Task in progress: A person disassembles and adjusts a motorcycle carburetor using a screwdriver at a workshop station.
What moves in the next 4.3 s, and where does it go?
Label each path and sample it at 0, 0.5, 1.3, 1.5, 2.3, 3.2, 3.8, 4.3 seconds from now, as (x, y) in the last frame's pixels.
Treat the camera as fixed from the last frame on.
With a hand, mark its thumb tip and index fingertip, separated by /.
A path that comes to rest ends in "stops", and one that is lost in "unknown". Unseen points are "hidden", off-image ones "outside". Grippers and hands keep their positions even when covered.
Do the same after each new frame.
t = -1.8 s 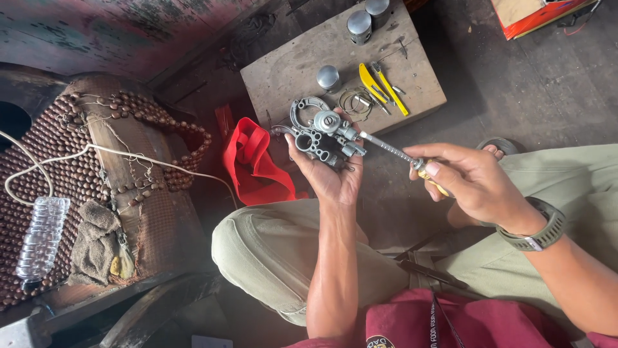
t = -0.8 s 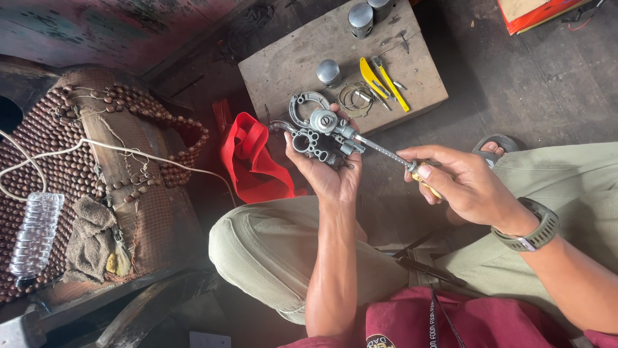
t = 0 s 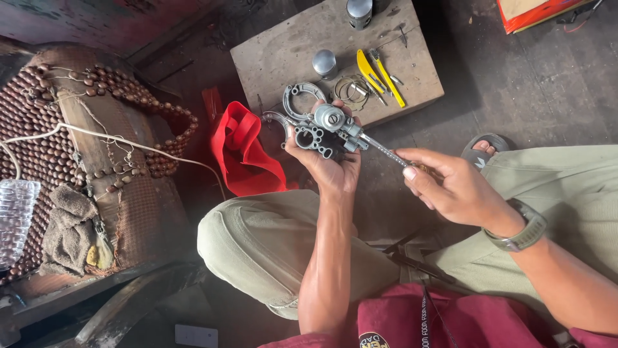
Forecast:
grey metal carburetor: (327, 133) (326, 133) (331, 129) (335, 130) (345, 131) (350, 128) (354, 131) (355, 131)
small metal adjusting screw: (360, 135) (359, 135) (363, 130) (366, 131) (378, 135) (380, 135) (385, 139) (384, 140)
left hand: (287, 127)/(321, 100) (289, 130)/(320, 103) (294, 122)/(324, 101) (296, 121)/(329, 99) (309, 118)/(338, 99) (314, 117)/(345, 99) (321, 119)/(348, 102) (324, 118)/(353, 102)
right hand: (413, 173)/(396, 157) (403, 173)/(389, 158) (404, 171)/(395, 152) (409, 164)/(399, 159) (406, 170)/(405, 170) (406, 168)/(404, 176) stops

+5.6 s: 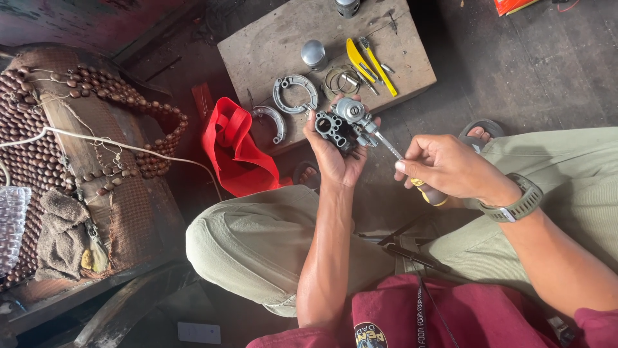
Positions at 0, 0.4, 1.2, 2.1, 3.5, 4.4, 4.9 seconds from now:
grey metal carburetor: (344, 124) (345, 125) (345, 125) (347, 126) (358, 127) stops
screwdriver with yellow and black handle: (408, 169) (406, 170) (407, 171) (406, 171) (432, 170) (423, 166) (413, 152)
small metal adjusting screw: (376, 132) (376, 134) (378, 135) (381, 136) (393, 137) stops
left hand: (311, 110)/(342, 94) (313, 110)/(344, 95) (313, 111)/(343, 96) (316, 111)/(345, 97) (328, 116)/(358, 102) (324, 120)/(348, 109) (326, 118)/(350, 109)
right hand: (399, 167)/(401, 172) (401, 165)/(399, 176) (396, 169)/(404, 177) (399, 163)/(401, 182) (401, 144)/(402, 131) (393, 140)/(395, 134) (396, 141)/(393, 135)

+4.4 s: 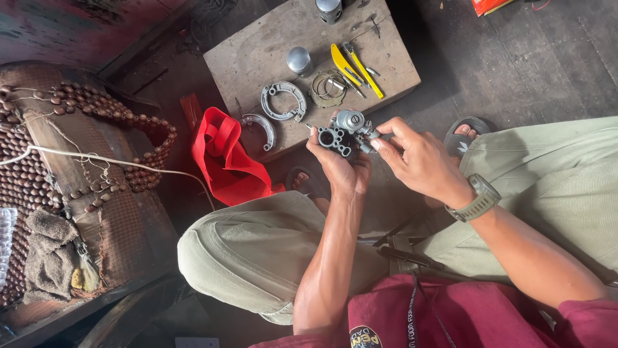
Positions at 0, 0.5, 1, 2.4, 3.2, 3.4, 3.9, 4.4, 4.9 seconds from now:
grey metal carburetor: (345, 134) (348, 135) (347, 135) (350, 136) (348, 136) (349, 137) (345, 135) (344, 135) (316, 133)
screwdriver with yellow and black handle: (411, 167) (400, 154) (399, 148) (414, 158) (414, 159) (414, 159) (410, 159) (413, 154) (424, 112)
small metal adjusting screw: (378, 138) (381, 139) (379, 138) (382, 140) (381, 140) (381, 139) (378, 137) (378, 135) (395, 90)
left hand: (311, 126)/(335, 114) (313, 124)/(337, 114) (313, 128)/(336, 120) (317, 126)/(343, 120) (313, 128)/(340, 120) (314, 127)/(340, 120) (310, 127)/(336, 123) (308, 128)/(335, 120) (279, 132)/(309, 116)
right hand: (380, 143)/(381, 136) (383, 143)/(380, 138) (382, 142)/(385, 142) (382, 145)/(387, 139) (381, 146)/(386, 139) (380, 143)/(384, 144) (379, 144)/(382, 141) (378, 140)/(377, 129) (399, 82)/(401, 74)

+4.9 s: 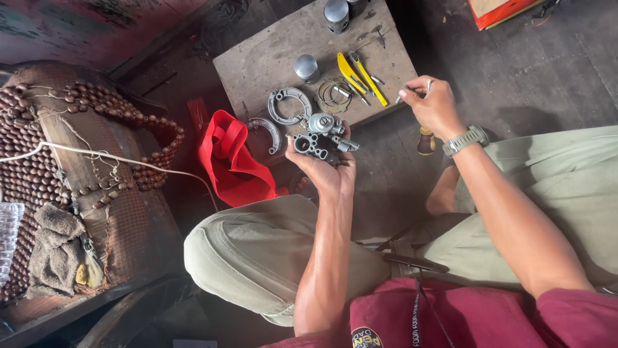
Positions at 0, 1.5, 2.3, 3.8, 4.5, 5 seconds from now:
grey metal carburetor: (323, 137) (324, 138) (331, 138) (359, 143) (381, 152) (385, 154)
screwdriver with yellow and black handle: (427, 121) (384, 94) (431, 60) (436, 119) (456, 138) (456, 136)
small metal adjusting screw: (399, 99) hidden (390, 89) stops
left hand: (287, 136)/(316, 121) (296, 129)/(328, 114) (295, 128)/(327, 111) (324, 128)/(354, 115) (351, 139)/(378, 124) (356, 138)/(389, 128)
right hand: (403, 91)/(405, 84) (388, 70)/(385, 67) (422, 93)/(413, 33) (451, 122)/(489, 68) (472, 134)/(474, 120) (467, 150)/(461, 122)

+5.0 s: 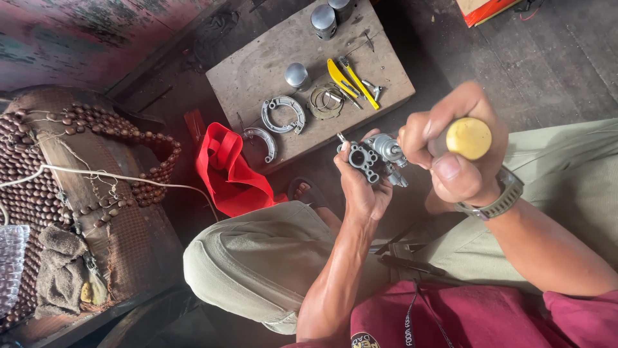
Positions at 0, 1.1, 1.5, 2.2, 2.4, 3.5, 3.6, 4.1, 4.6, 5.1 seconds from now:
grey metal carburetor: (376, 159) (368, 157) (373, 157) (368, 155) (365, 155) stops
screwdriver with yellow and black handle: (432, 144) (401, 135) (395, 133) (389, 132) (387, 131) (382, 134) (381, 130) (387, 121) (388, 130) (380, 128)
left hand: (345, 143)/(378, 132) (338, 140)/(374, 135) (343, 141)/(373, 133) (338, 139)/(372, 135) (337, 137)/(366, 133) (334, 129)/(366, 132) (333, 130)/(368, 131) (330, 131)/(365, 131) stops
right hand: (441, 157)/(436, 129) (413, 141)/(401, 113) (413, 137)/(395, 118) (400, 138)/(395, 106) (378, 155)/(400, 102) (373, 143)/(381, 124) (368, 143)/(373, 125) (374, 136)/(369, 130) (368, 141)/(367, 141) (369, 142)/(367, 142)

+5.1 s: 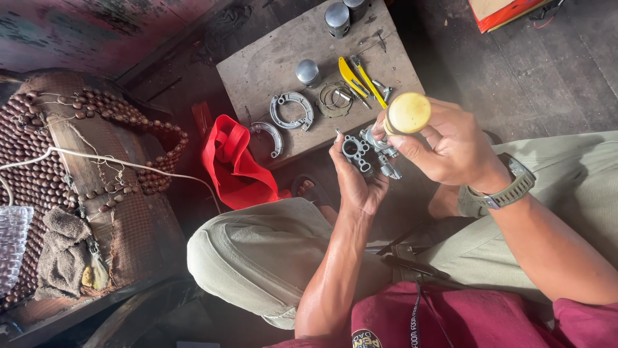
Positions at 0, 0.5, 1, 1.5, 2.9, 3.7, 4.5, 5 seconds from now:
screwdriver with yellow and black handle: (396, 124) (399, 122) (407, 117) (382, 118) (382, 116) (388, 116) (393, 126) (391, 130)
right hand: (384, 137)/(381, 138) (385, 138)/(386, 129) (397, 130)/(382, 127) (375, 137)/(392, 130) (376, 145)/(385, 132) (377, 141)/(380, 128) (381, 144)/(386, 143) (384, 141)/(379, 135)

